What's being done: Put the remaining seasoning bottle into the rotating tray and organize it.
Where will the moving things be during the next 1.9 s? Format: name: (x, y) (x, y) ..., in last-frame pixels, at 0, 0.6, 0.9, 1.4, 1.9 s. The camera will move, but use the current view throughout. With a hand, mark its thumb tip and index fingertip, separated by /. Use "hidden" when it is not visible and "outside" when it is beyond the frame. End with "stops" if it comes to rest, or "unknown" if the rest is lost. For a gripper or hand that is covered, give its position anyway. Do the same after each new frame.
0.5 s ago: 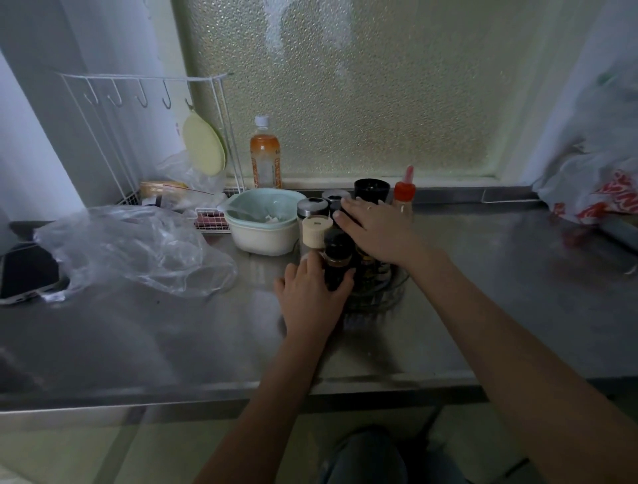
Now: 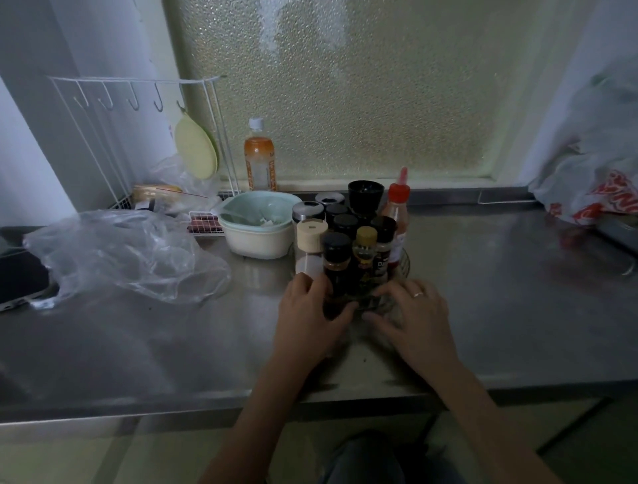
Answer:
clear rotating tray of seasoning bottles: (352, 265) (359, 239) (356, 221) (355, 215) (353, 214)
left hand: (352, 303)/(332, 295) (356, 259)/(340, 252) (343, 245)/(328, 238) (317, 236)/(305, 226) (301, 234)/(277, 221)
right hand: (367, 310)/(374, 299) (378, 258)/(386, 257) (359, 244)/(369, 242) (348, 236)/(357, 235) (341, 236)/(352, 236)

